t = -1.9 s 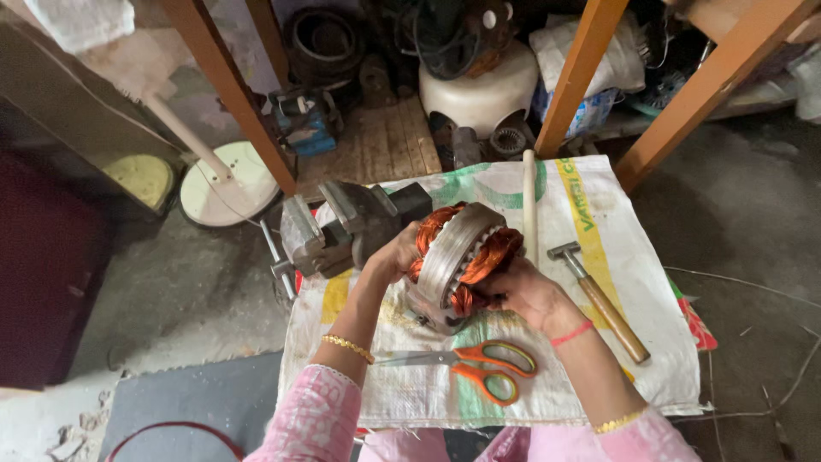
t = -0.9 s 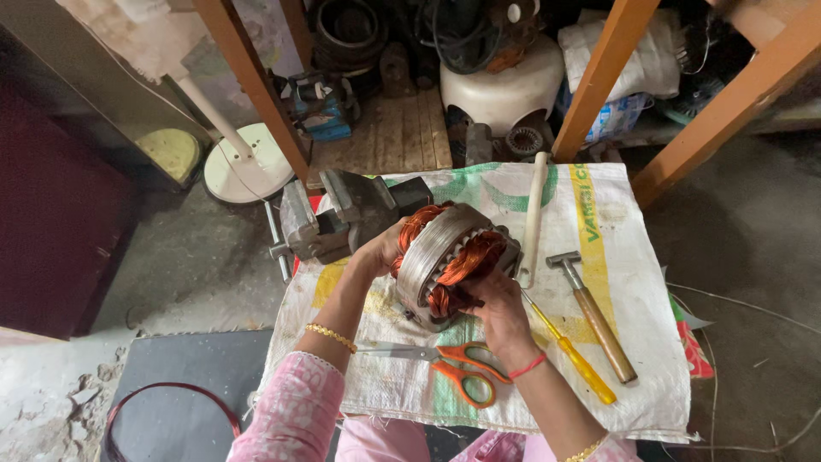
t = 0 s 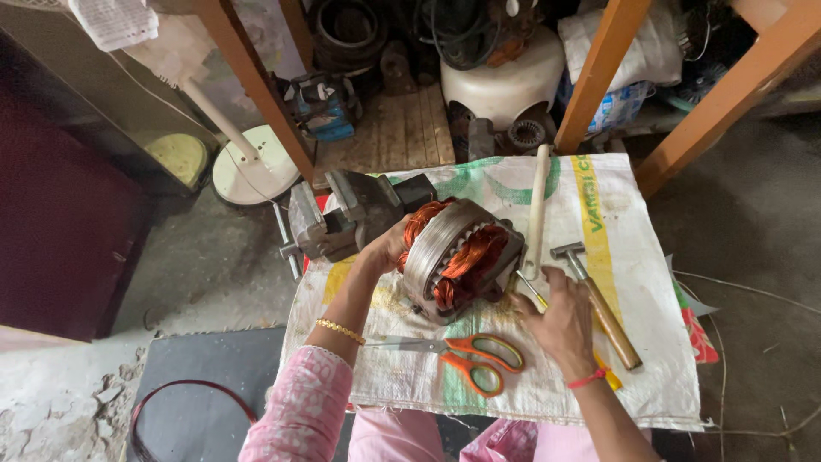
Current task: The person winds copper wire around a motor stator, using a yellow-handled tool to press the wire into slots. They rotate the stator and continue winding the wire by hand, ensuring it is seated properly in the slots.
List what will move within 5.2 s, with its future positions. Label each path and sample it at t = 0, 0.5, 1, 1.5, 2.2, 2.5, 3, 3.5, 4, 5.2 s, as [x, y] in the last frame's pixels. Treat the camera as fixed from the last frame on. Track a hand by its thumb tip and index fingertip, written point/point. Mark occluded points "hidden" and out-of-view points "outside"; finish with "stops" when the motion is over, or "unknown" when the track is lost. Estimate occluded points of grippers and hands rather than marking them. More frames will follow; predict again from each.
yellow-handled screwdriver: [598, 362] [607, 359] [583, 343] [575, 323] [580, 294] [577, 276] [564, 272] [553, 277] [615, 324] [569, 324]
left hand: [439, 245]/[449, 223] [439, 247]/[452, 224] [444, 242]/[454, 226] [444, 244]/[455, 224] [448, 241]/[460, 215] [448, 238]/[460, 217] [446, 243]/[451, 235] [463, 230]/[478, 215] [451, 224]/[460, 221] [451, 245]/[462, 215]
right hand: [518, 298]/[545, 270] [544, 321]/[531, 303] [510, 305]/[499, 290] [508, 306]/[498, 287] [515, 282]/[500, 281] [520, 275]/[500, 275] [497, 287]/[498, 288] [493, 295]/[499, 296] [544, 304]/[532, 300] [479, 294]/[464, 275]

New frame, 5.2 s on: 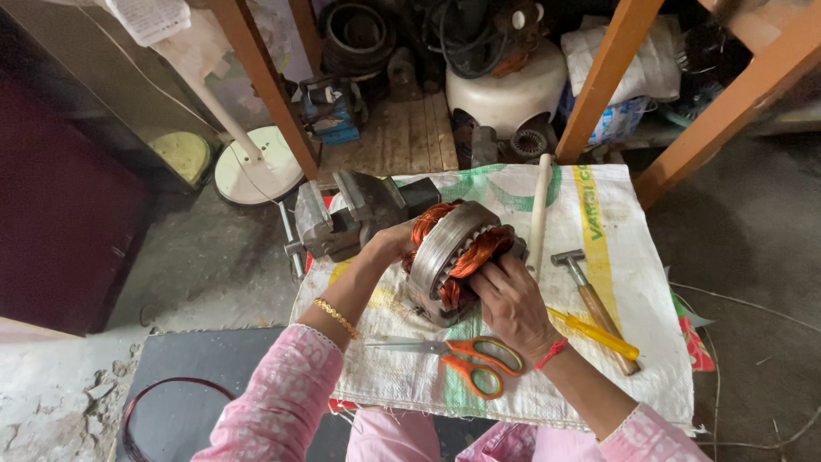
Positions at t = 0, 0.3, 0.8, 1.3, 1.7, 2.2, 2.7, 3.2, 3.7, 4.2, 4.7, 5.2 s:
yellow-handled screwdriver: [571, 321] [571, 321] [591, 334] [569, 350] stops
small flat wooden stick: hidden hidden hidden [535, 326] [525, 296] hidden hidden hidden [513, 257] hidden hidden hidden
left hand: [455, 245]/[466, 215] [453, 255]/[468, 222] [448, 244]/[452, 223] [446, 251]/[450, 216] [444, 257]/[452, 213] [456, 247]/[466, 213] [455, 252]/[467, 217] [455, 246]/[463, 210] [450, 261]/[462, 220] [448, 248]/[453, 237] stops
right hand: [484, 291]/[470, 272] [485, 298]/[467, 270] [525, 320]/[525, 317] [535, 337]/[543, 330] [523, 288]/[527, 282] [492, 270]/[475, 256] [497, 270]/[468, 249] [496, 272]/[476, 258] [509, 273]/[518, 241] [506, 293]/[480, 266] [489, 284]/[477, 269] [490, 282]/[476, 267]

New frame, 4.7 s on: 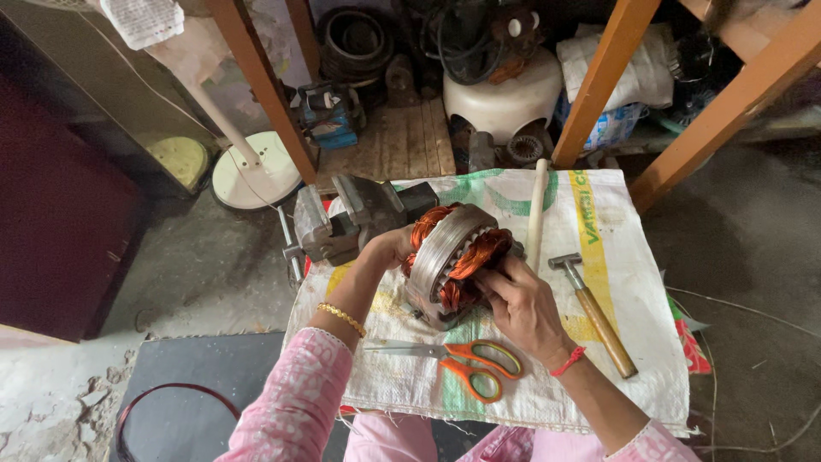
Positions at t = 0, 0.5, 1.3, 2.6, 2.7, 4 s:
left hand: [445, 251]/[448, 248] [449, 251]/[452, 247] [445, 258]/[452, 248] [398, 245]/[415, 253] [395, 242]/[413, 253] [432, 218]/[412, 205]
right hand: [487, 289]/[476, 274] [488, 287]/[475, 271] [494, 292]/[473, 275] [518, 317]/[525, 292] [513, 314]/[522, 290] [457, 335]/[464, 326]

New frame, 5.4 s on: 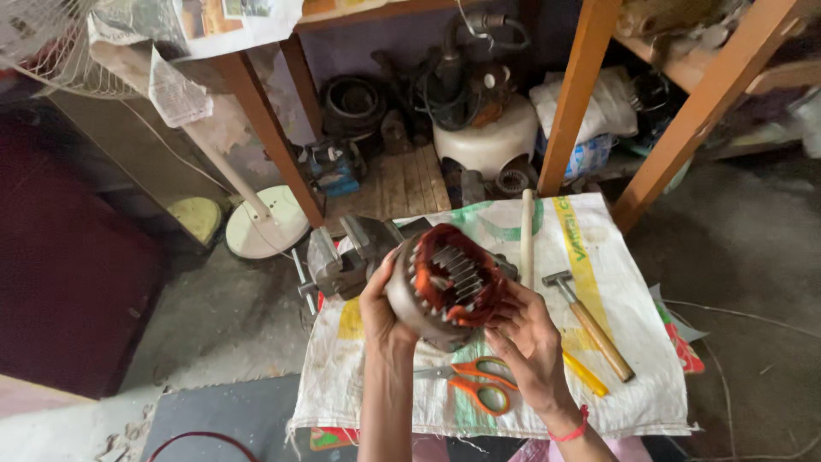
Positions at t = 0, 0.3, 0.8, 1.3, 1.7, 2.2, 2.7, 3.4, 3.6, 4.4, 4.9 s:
motor stator with copper windings: [446, 285] [414, 292] [399, 306] [410, 295] [388, 296] [392, 320] [433, 305] [430, 256] [436, 257] [437, 263] [440, 265]
left hand: [388, 260]/[398, 245] [348, 287]/[370, 264] [323, 308]/[359, 254] [358, 293]/[369, 238] [331, 313]/[346, 243] [337, 352]/[355, 259] [358, 308]/[366, 235] [402, 252]/[399, 206] [415, 248]/[415, 203] [406, 263]/[421, 225] [407, 264]/[422, 216]
right hand: [492, 328]/[505, 284] [476, 310]/[477, 279] [501, 291]/[491, 295] [466, 301]/[462, 298] [483, 301]/[479, 289] [468, 283]/[448, 294] [471, 259]/[438, 261] [413, 372]/[416, 348] [449, 350]/[450, 325] [475, 338]/[470, 328] [492, 301]/[492, 292]

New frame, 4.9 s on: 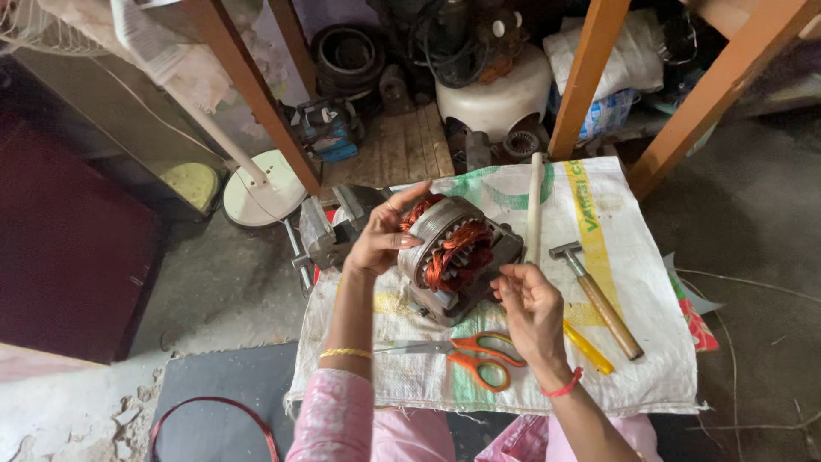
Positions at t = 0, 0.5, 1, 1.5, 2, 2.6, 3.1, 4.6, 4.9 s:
left hand: [408, 242]/[424, 189] [372, 254]/[387, 241] [454, 286]/[399, 238] [433, 289]/[414, 244] [404, 231]/[412, 217] [425, 235]/[423, 221] stops
right hand: [501, 281]/[501, 270] [453, 278]/[462, 259] [457, 271]/[467, 242] [462, 258]/[466, 247] [465, 261]/[460, 243] [469, 246]/[467, 231] [456, 262]/[464, 255] [467, 261]/[466, 253] [470, 260]/[467, 251]

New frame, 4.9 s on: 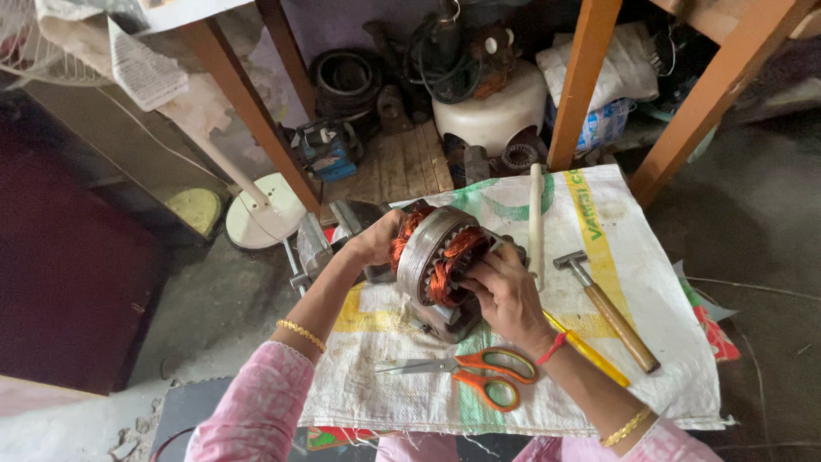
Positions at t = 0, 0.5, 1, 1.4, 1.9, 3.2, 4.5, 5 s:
left hand: [420, 251]/[419, 243] [428, 246]/[426, 244] [429, 249]/[430, 242] [428, 248]/[425, 240] [417, 249]/[421, 240] [480, 232]/[466, 213] stops
right hand: [467, 279]/[464, 270] [469, 280]/[470, 274] [456, 296]/[463, 275] [465, 286]/[465, 275] [463, 279]/[459, 270] [457, 326]/[454, 304] [441, 341]/[450, 299] [450, 322]/[450, 292]

